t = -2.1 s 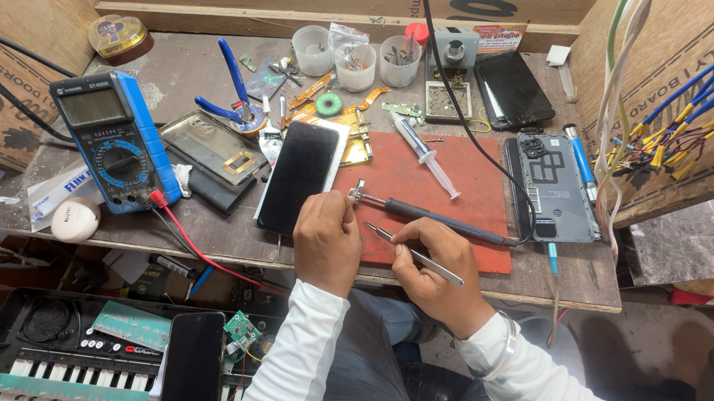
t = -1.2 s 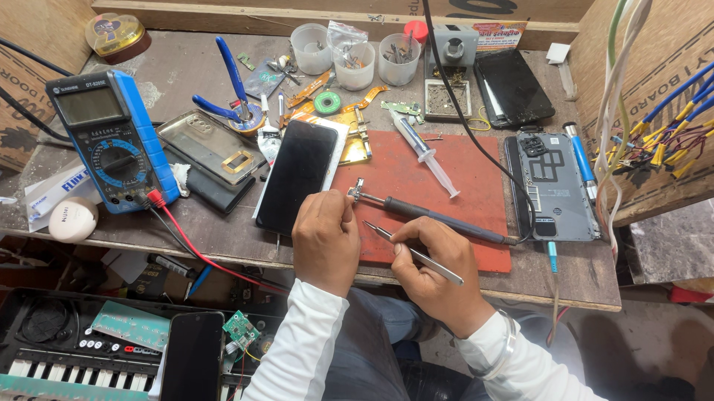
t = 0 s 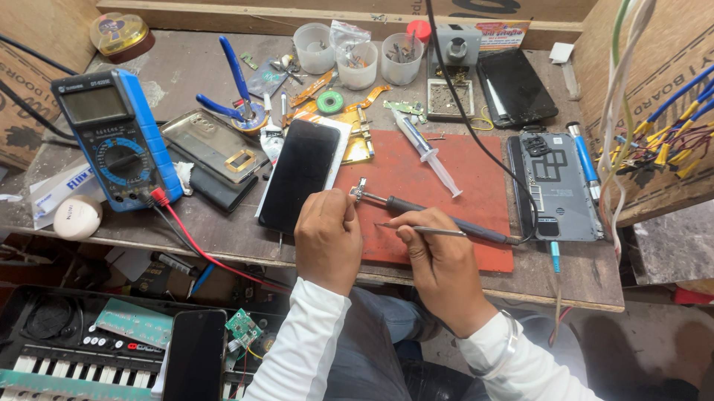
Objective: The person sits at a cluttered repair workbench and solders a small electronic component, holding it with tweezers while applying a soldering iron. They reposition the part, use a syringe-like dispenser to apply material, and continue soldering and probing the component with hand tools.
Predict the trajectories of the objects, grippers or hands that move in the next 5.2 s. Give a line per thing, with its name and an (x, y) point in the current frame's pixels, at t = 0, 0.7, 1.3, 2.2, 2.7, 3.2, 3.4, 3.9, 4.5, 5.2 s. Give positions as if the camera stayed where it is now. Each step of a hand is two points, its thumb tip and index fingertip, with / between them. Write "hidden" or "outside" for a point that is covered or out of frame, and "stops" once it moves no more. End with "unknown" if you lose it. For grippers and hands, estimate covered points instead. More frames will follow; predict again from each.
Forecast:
metal tweezers: (422, 229) (432, 231) (422, 226) (422, 226) (425, 231) (425, 232) (425, 232) (424, 232) (418, 240) (405, 230)
right hand: (402, 226)/(396, 221) (413, 227)/(406, 219) (408, 226)/(403, 220) (403, 228)/(397, 222) (405, 228)/(400, 222) (404, 229)/(400, 226) (404, 229)/(400, 226) (403, 231)/(400, 226) (400, 232)/(402, 223) (391, 231)/(388, 209)

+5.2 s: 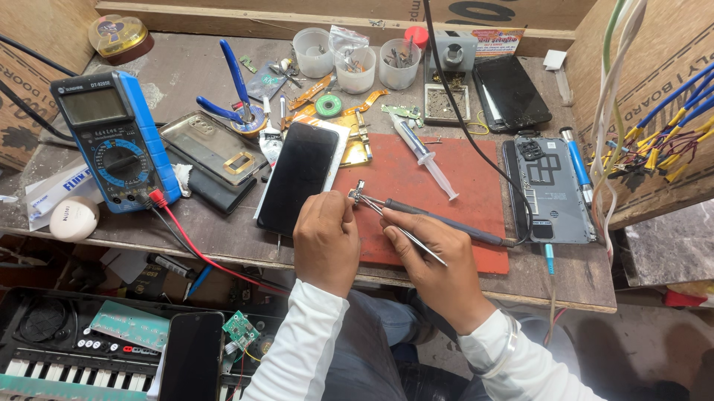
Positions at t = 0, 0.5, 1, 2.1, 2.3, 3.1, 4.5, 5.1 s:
metal tweezers: (404, 232) (405, 229) (405, 229) (449, 233) (464, 257) (479, 246) (482, 253) (470, 268)
small phone circuit board: (356, 193) (356, 193) (356, 193) (367, 205) (377, 224) (378, 239) stops
left hand: (346, 203)/(343, 211) (347, 203)/(343, 209) (347, 204)/(343, 211) (356, 217)/(346, 226) (362, 232)/(349, 244) (363, 246)/(353, 259) (365, 248)/(351, 266) (363, 249)/(358, 259)
right hand: (390, 232)/(387, 210) (392, 230)/(389, 208) (393, 229)/(389, 209) (444, 233)/(432, 214) (462, 258)/(448, 238) (483, 239)/(465, 238) (481, 247)/(466, 246) (462, 263)/(450, 256)

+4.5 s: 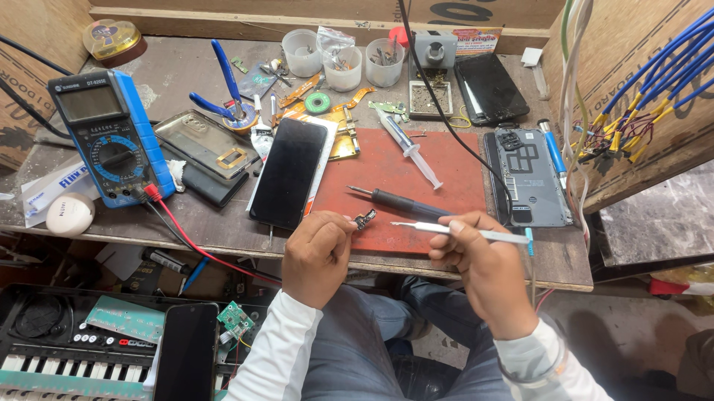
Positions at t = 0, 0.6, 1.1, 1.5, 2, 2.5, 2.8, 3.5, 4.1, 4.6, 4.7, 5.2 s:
metal tweezers: (461, 231) (450, 245) (447, 248) (447, 248) (447, 248) (447, 249) (448, 248) (450, 237) (450, 232) (450, 229) (450, 227) (452, 223)
right hand: (459, 225)/(447, 226) (442, 240)/(432, 235) (439, 243)/(429, 238) (440, 243)/(429, 239) (440, 242)/(429, 238) (439, 245)/(430, 240) (439, 243)/(430, 238) (437, 229)/(432, 232) (435, 223)/(432, 232) (425, 229)/(427, 229) (425, 226)/(427, 228) (430, 220)/(433, 230)

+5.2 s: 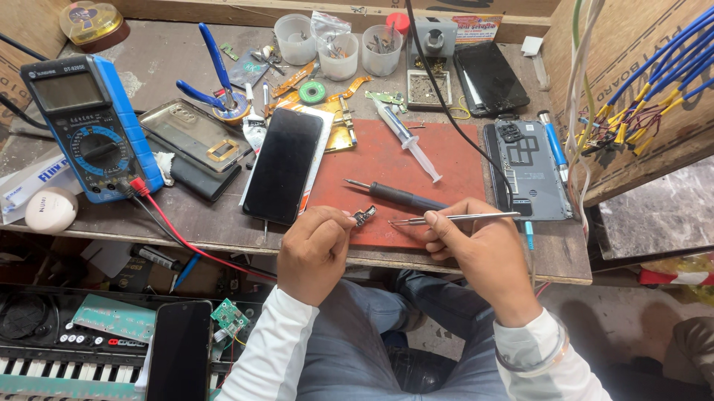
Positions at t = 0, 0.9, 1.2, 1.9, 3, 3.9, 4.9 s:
metal tweezers: (455, 218) (471, 242) (474, 250) (483, 276) (499, 266) (503, 264) (498, 267)
small phone circuit board: (363, 216) (366, 223) (369, 235) (368, 273) (391, 248) (385, 237) (392, 247)
left hand: (349, 225)/(344, 231) (353, 229)/(340, 244) (354, 238)/(340, 252) (350, 271)/(344, 278) (375, 248)/(361, 264) (371, 249)/(356, 260) (378, 252)/(365, 261)
right hand: (432, 215)/(435, 225) (447, 235)/(449, 237) (451, 245)/(452, 246) (456, 272)/(459, 271) (478, 265)/(477, 263) (485, 267)/(483, 261) (479, 264)/(477, 264)

